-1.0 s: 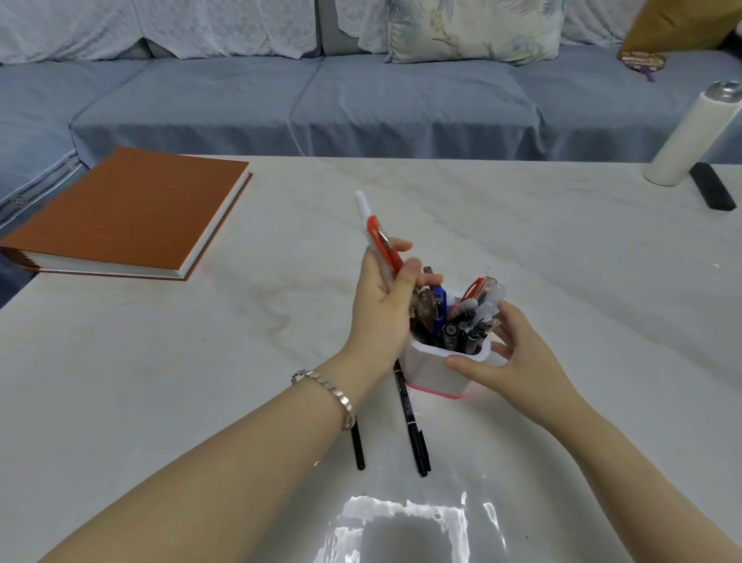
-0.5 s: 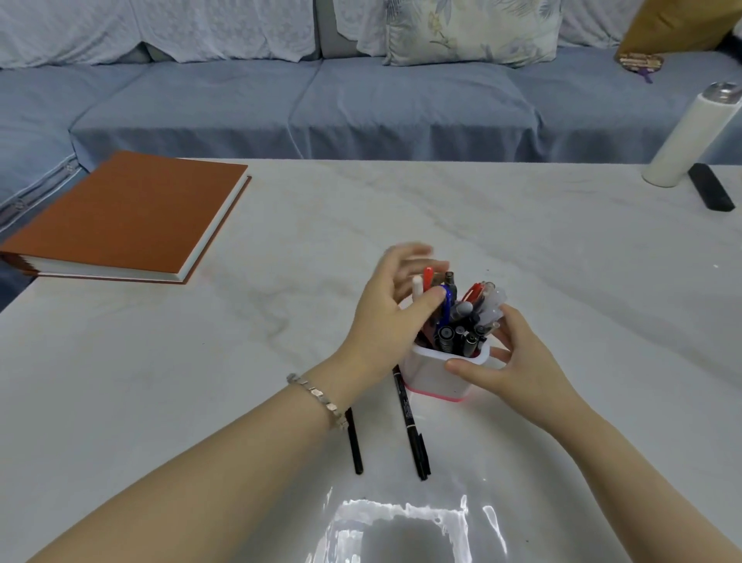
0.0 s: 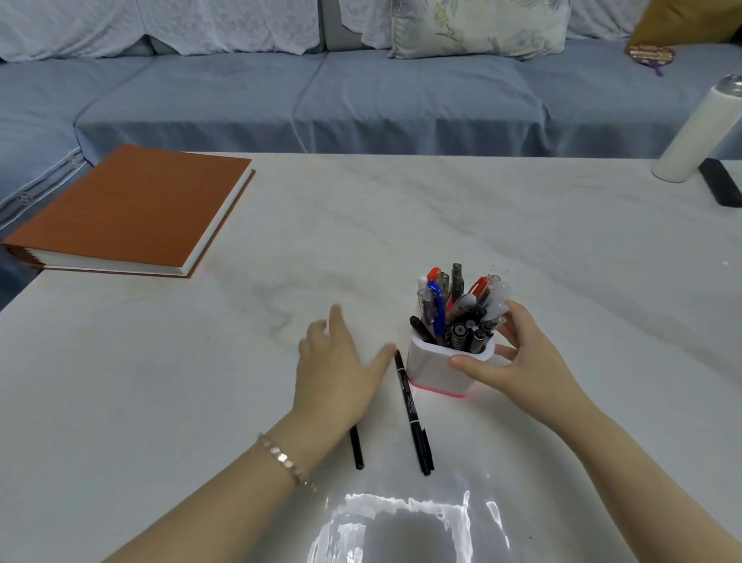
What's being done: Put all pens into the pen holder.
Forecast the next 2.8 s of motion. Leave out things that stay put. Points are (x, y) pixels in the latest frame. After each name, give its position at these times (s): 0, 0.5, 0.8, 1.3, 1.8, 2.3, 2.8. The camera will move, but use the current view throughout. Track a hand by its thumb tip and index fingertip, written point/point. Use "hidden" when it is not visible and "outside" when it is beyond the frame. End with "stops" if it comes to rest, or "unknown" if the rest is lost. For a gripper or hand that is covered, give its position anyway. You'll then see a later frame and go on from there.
black marker pen: (414, 413) (385, 376) (360, 367) (452, 292) (532, 288) (464, 305) hidden
slim black pen: (356, 443) (346, 404) (340, 380) (405, 308) (413, 272) (423, 295) (422, 312)
left hand: (392, 338)/(335, 296) (382, 383)/(377, 379) (358, 342)/(359, 358) (410, 242)/(441, 266) (414, 266)/(439, 260) (428, 299)/(446, 255) (433, 364)/(426, 290)
right hand: (448, 359)/(472, 299) (450, 358)/(477, 297) (450, 361)/(496, 281) (483, 318)/(475, 304) (533, 272)/(537, 280) (469, 309)/(455, 264) (456, 371)/(478, 309)

